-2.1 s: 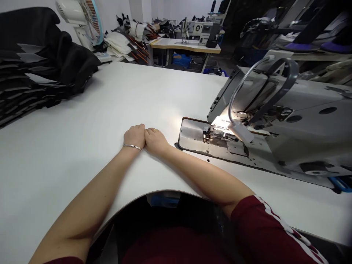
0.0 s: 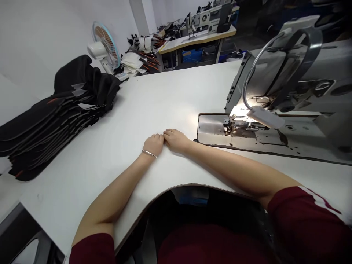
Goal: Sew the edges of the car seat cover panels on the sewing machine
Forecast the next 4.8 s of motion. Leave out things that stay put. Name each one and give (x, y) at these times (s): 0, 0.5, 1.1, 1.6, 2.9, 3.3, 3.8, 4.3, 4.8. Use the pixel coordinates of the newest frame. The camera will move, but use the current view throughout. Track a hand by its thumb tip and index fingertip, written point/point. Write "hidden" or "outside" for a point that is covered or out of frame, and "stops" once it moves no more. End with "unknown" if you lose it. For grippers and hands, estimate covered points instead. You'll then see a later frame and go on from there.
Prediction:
left hand: (158, 140)/(160, 140) (209, 193)/(209, 190) (236, 203)/(235, 204) (235, 204)/(252, 201) (237, 209)/(232, 206) (237, 209)/(232, 206) (238, 206)/(232, 205) (209, 161)/(210, 162) (163, 114)/(163, 114)
right hand: (165, 140)/(163, 139) (155, 147)/(155, 145) (147, 163)/(147, 164) (147, 166)/(147, 167) (150, 164)/(151, 167) (150, 165)/(150, 167) (151, 163)/(150, 166) (161, 136)/(159, 137) (168, 122)/(169, 118)

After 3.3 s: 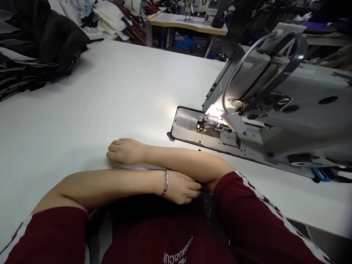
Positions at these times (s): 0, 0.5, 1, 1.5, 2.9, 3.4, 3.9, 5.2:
left hand: (192, 199)/(188, 197) (193, 198)/(189, 196) (177, 156)/(177, 156) (138, 97)/(138, 98) (140, 105)/(142, 106) (167, 128)/(172, 119) (169, 140)/(176, 127) (169, 140)/(173, 132)
right hand: (113, 155)/(113, 157) (114, 153)/(112, 156) (131, 123)/(129, 123) (143, 107)/(145, 103) (146, 106)/(145, 106) (142, 106)/(146, 107) (147, 106)/(145, 106) (146, 110)/(143, 109)

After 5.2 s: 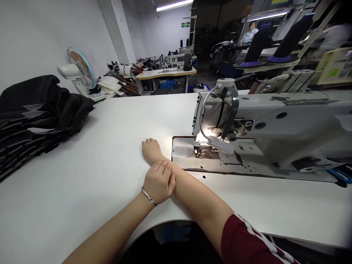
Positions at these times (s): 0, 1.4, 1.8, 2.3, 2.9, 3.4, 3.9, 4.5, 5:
left hand: (172, 175)/(173, 165) (161, 175)/(171, 162) (137, 156)/(141, 146) (124, 152)/(122, 149) (109, 146)/(112, 148) (104, 154)/(112, 158) (123, 153)/(122, 159) (121, 156)/(124, 160) (120, 157)/(123, 162)
right hand: (147, 148)/(144, 147) (147, 148)/(144, 147) (141, 145)/(135, 140) (113, 171)/(93, 167) (115, 154)/(101, 141) (120, 153)/(114, 149) (127, 154)/(122, 150) stops

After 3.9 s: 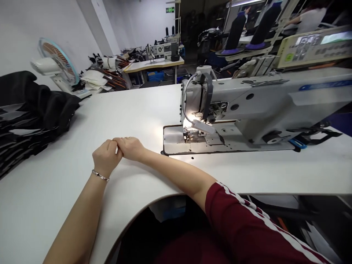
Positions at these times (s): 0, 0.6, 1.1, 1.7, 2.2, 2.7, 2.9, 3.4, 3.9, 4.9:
left hand: (116, 145)/(115, 150) (114, 148)/(117, 151) (113, 148)/(116, 153) (120, 149)/(122, 144) (149, 161)/(163, 161) (161, 165)/(160, 157) (156, 141)/(163, 139) (175, 142)/(170, 138) (168, 140)/(166, 139) (163, 141)/(168, 140)
right hand: (120, 146)/(115, 143) (119, 147)/(114, 145) (119, 148)/(113, 145) (118, 141)/(113, 138) (116, 142)/(115, 144) (123, 122)/(121, 125) (125, 120)/(120, 122) (122, 116)/(121, 121) (119, 119)/(118, 124) (122, 113)/(121, 116)

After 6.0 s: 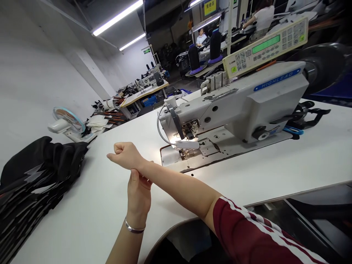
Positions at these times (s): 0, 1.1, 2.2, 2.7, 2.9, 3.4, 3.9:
black seat cover panel with orange stripe: (15, 180) (15, 180) (15, 180) outside outside outside outside
left hand: (132, 167)/(145, 162) (141, 182)/(138, 166) (28, 218)/(19, 216) outside outside (59, 255)/(40, 239) outside
right hand: (109, 157)/(124, 153) (106, 155)/(120, 155) outside/(75, 254) unknown

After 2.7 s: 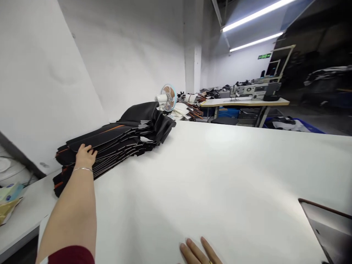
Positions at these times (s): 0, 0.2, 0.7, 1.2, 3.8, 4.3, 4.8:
black seat cover panel with orange stripe: (105, 134) (116, 130) hidden outside hidden outside outside
left hand: (92, 140)/(87, 139) (98, 130)/(91, 123) (170, 229)/(152, 187) unknown

